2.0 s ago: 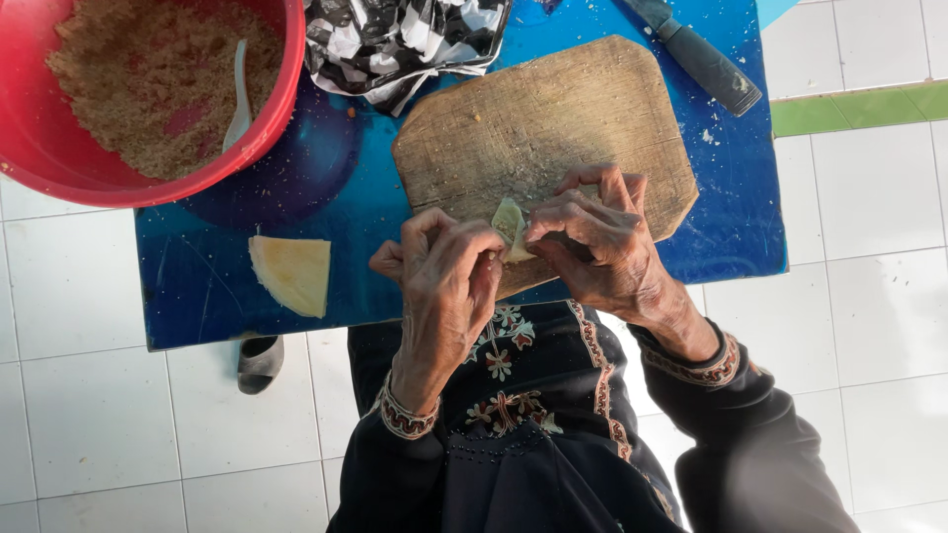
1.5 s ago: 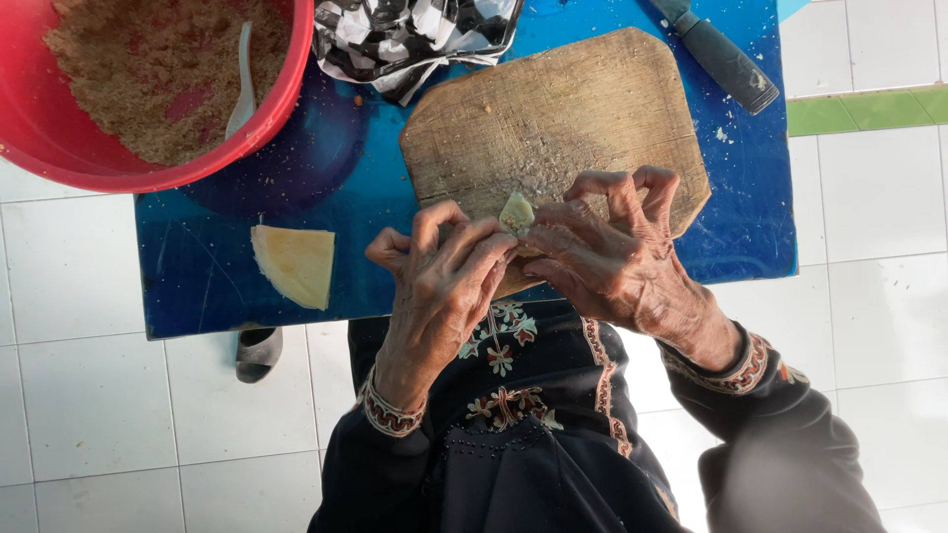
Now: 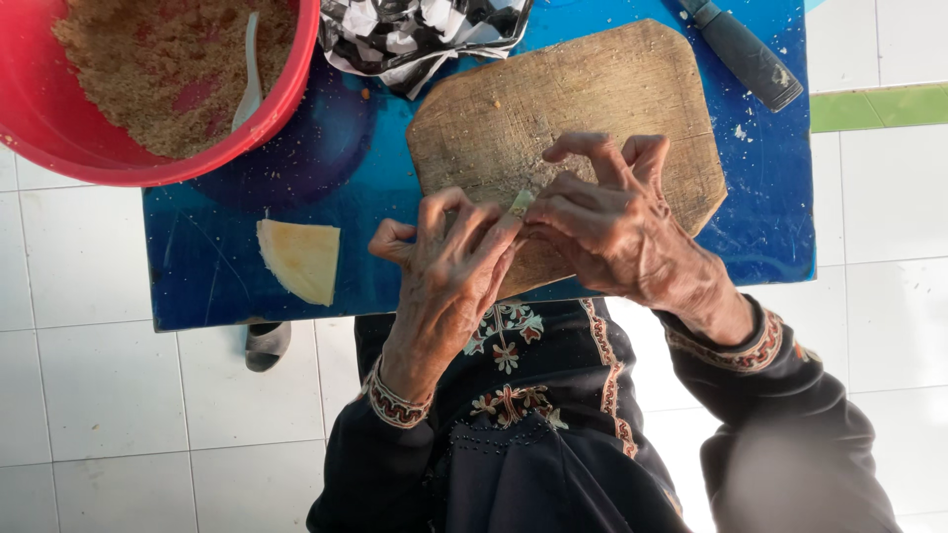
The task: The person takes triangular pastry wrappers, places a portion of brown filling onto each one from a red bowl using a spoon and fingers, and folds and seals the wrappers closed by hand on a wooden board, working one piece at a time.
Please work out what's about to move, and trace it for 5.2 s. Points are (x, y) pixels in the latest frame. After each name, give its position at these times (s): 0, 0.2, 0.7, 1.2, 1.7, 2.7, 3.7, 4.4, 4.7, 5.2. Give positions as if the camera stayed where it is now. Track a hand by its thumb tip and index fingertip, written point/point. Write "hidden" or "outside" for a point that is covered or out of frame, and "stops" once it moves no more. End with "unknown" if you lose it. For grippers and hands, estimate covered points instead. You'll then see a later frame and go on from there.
triangular pastry wrapper: (521, 207) (525, 205) (521, 202) (525, 204) (521, 201) (520, 196) (512, 241) (510, 270) (501, 280) (502, 307)
left hand: (511, 245)/(518, 212) (510, 240)/(517, 212) (508, 231)/(517, 208) (506, 234)/(512, 206) (507, 226)/(514, 202) (507, 220)/(509, 188) (512, 254)/(493, 234) (507, 283)/(485, 262) (505, 291)/(485, 273) (503, 318)/(481, 294)
right hand: (548, 237)/(536, 216) (530, 255)/(539, 214) (540, 219)/(531, 205) (540, 230)/(533, 204) (527, 208)/(528, 187) (530, 210)/(537, 184) (513, 272)/(513, 222) (510, 293)/(517, 260) (503, 302)/(512, 273) (503, 326)/(514, 288)

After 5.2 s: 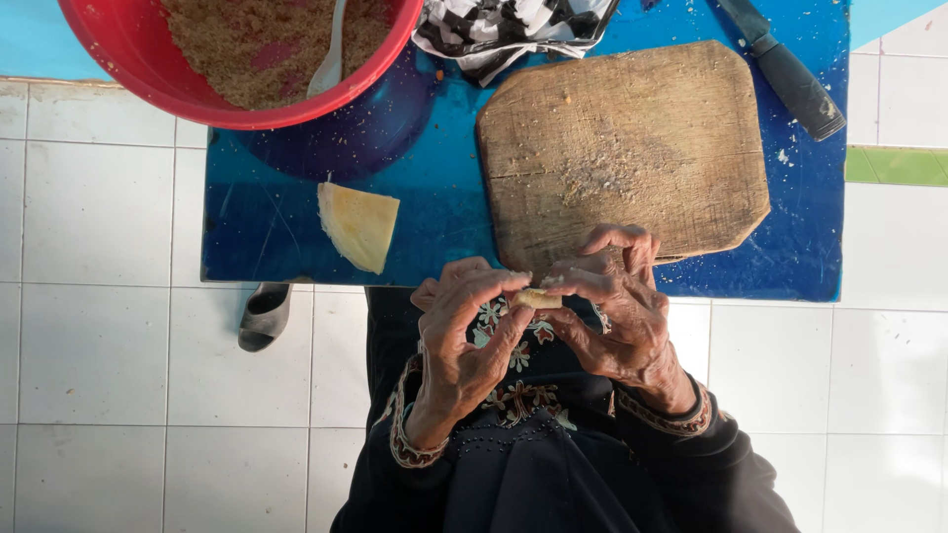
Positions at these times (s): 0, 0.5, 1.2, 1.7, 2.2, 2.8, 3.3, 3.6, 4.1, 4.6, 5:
triangular pastry wrapper: (536, 299) (525, 357) (477, 207) (387, 39) hidden hidden hidden hidden hidden hidden hidden
triangular pastry wrapper: hidden hidden hidden hidden hidden hidden (365, 217) (378, 213) (439, 181) (550, 204) (573, 228)
left hand: (534, 310)/(518, 283) (531, 369)/(514, 344) (512, 288)/(498, 281) (510, 299)/(496, 274) (486, 295)/(470, 273) (463, 289)/(447, 285) (414, 291)/(384, 296) (432, 243)/(400, 216) (429, 249)/(404, 232) (394, 237)/(370, 225) (548, 276)/(548, 257)
right hand: (532, 319)/(553, 280) (539, 365)/(538, 339) (500, 209)/(497, 202) (403, 23)/(409, 9) (471, 189)/(474, 195) (528, 419)/(519, 413) (411, 229)/(408, 218) (423, 208)/(420, 198) (492, 163)/(479, 159) (605, 234)/(583, 212) (604, 270)/(608, 243)

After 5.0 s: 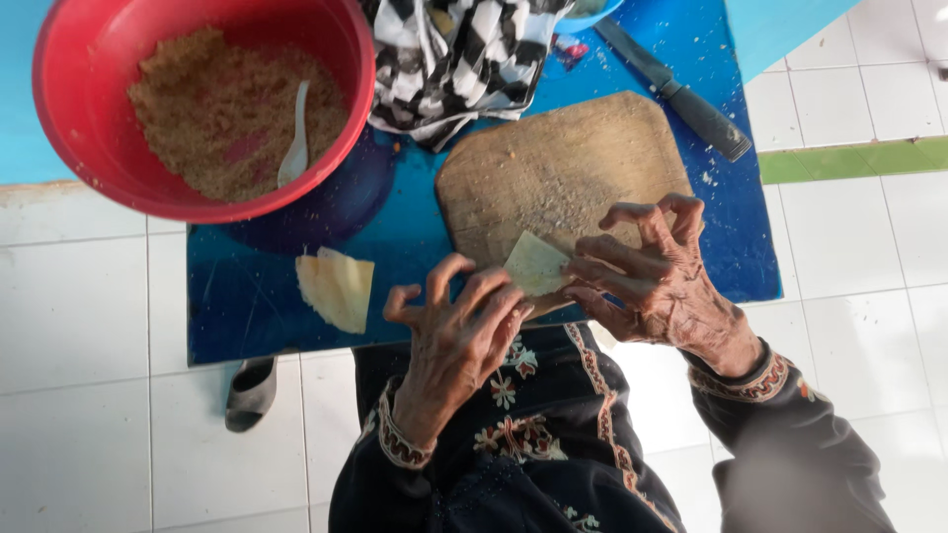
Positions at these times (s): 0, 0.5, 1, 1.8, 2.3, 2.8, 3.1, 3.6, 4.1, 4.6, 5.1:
left hand: (524, 311)/(520, 293) (517, 278)/(481, 223) (520, 287)/(470, 223) (522, 295)/(477, 232) (522, 290)/(475, 229) (506, 292)/(496, 276) (515, 286)/(500, 271) stops
right hand: (574, 299)/(573, 273) (608, 51)/(589, 10) (596, 72)/(588, 42) (588, 82)/(594, 64) (597, 87)/(596, 62) (590, 245)/(572, 216) (562, 282)/(535, 242) (572, 301)/(545, 264) (578, 280)/(558, 249) (570, 276)/(540, 250) (559, 294)/(536, 261)

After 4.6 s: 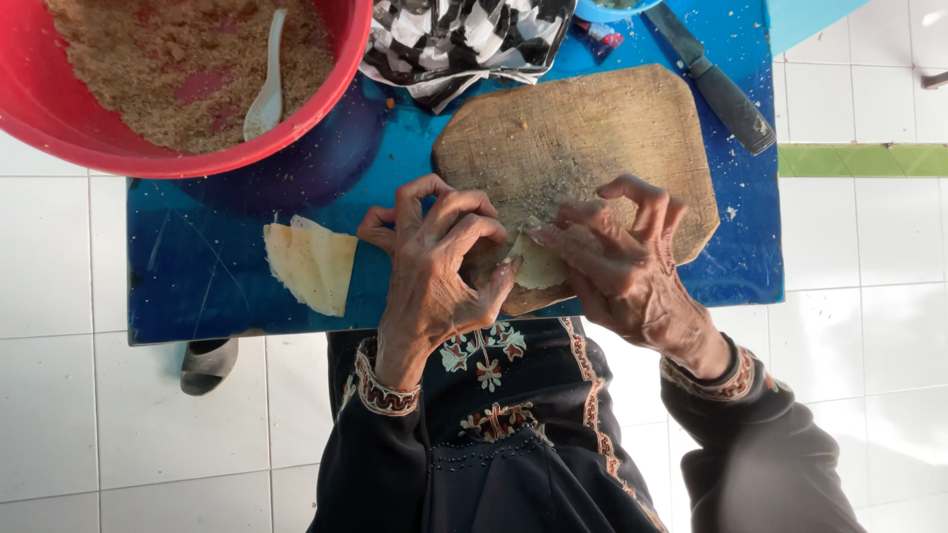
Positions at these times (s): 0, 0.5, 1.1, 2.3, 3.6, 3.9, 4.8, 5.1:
white plastic spoon: (271, 80) (271, 80) (271, 80) (321, 80) (313, 65) outside outside (517, 134)
left hand: (513, 269)/(498, 250) (515, 268)/(500, 249) (509, 270)/(495, 249) (547, 249)/(544, 212) (552, 254)/(541, 224) (543, 251)/(531, 230) (537, 247)/(523, 229) (525, 255)/(515, 244)
right hand: (566, 262)/(538, 233) (553, 281)/(533, 245) (657, 53)/outside (359, 26)/outside (357, 30)/(348, 25) outside outside (599, 92)/(576, 95)

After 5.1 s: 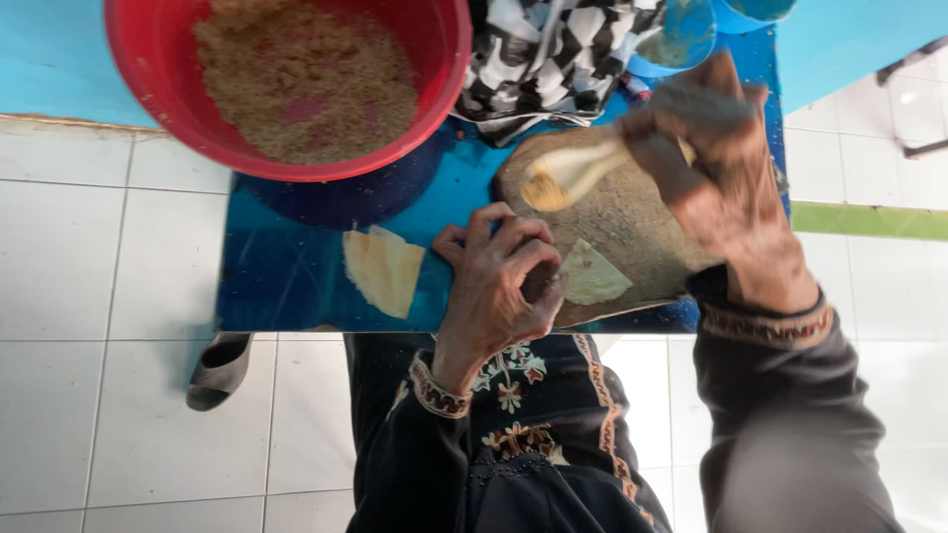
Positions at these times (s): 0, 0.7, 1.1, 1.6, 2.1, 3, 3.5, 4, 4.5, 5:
triangular pastry wrapper: (591, 275) (591, 275) (591, 275) (591, 275) (591, 275) (591, 275) (591, 275) (591, 275) (564, 276) (568, 278)
white plastic spoon: (581, 166) (609, 268) (605, 267) (601, 269) (604, 269) (618, 265) (435, 61) (308, 84) stops
left hand: (559, 280)/(553, 268) (540, 291)/(530, 273) (541, 291)/(531, 270) (545, 291)/(536, 273) (546, 292)/(537, 273) (550, 284)/(541, 273) (547, 281)/(544, 257) (545, 281)/(541, 263) (533, 305)/(528, 283) (529, 293)/(530, 282)
right hand: (641, 137)/(619, 139) (646, 282)/(638, 260) (644, 281)/(636, 261) (646, 282)/(639, 264) (648, 278)/(640, 269) (659, 265)/(654, 260) (539, 95)/(518, 72) (584, 229)/(568, 202) (601, 302)/(606, 280) (588, 311)/(597, 278)

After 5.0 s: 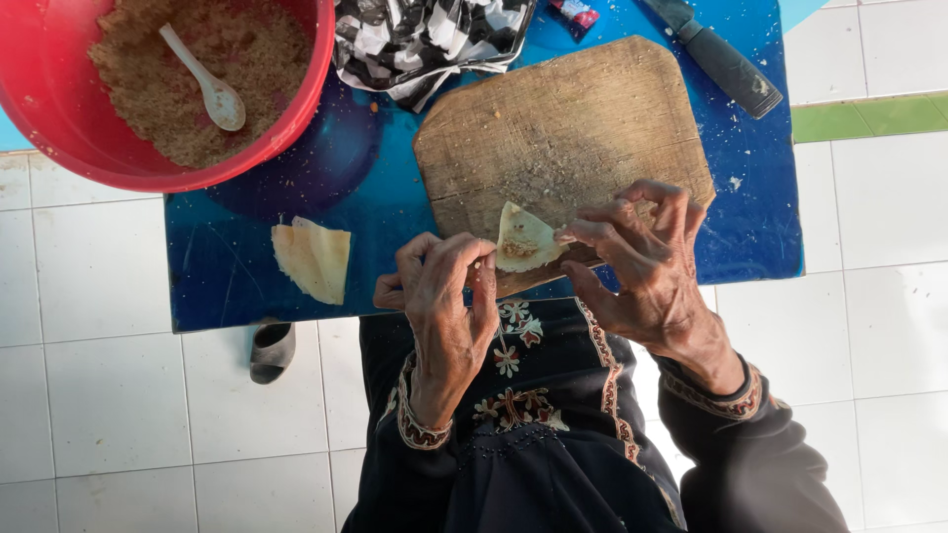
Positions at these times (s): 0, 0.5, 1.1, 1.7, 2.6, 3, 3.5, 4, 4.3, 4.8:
triangular pastry wrapper: (524, 240) (523, 242) (520, 241) (520, 231) (514, 224) stops
left hand: (494, 258)/(488, 248) (496, 260)/(490, 250) (506, 266)/(507, 246) (504, 269)/(508, 249) (506, 267)/(511, 239) (502, 265)/(509, 232) (510, 259)/(513, 245) (504, 259)/(506, 233) (503, 251)/(506, 230) (507, 247)/(509, 221)
right hand: (563, 270)/(565, 234) (564, 266)/(554, 240) (540, 266)/(539, 238) (544, 291)/(533, 253) (532, 256)/(524, 230) (527, 252)/(528, 227) (524, 248)/(529, 226) (532, 258)/(529, 221) (531, 240)/(527, 220) (532, 247)/(529, 216)

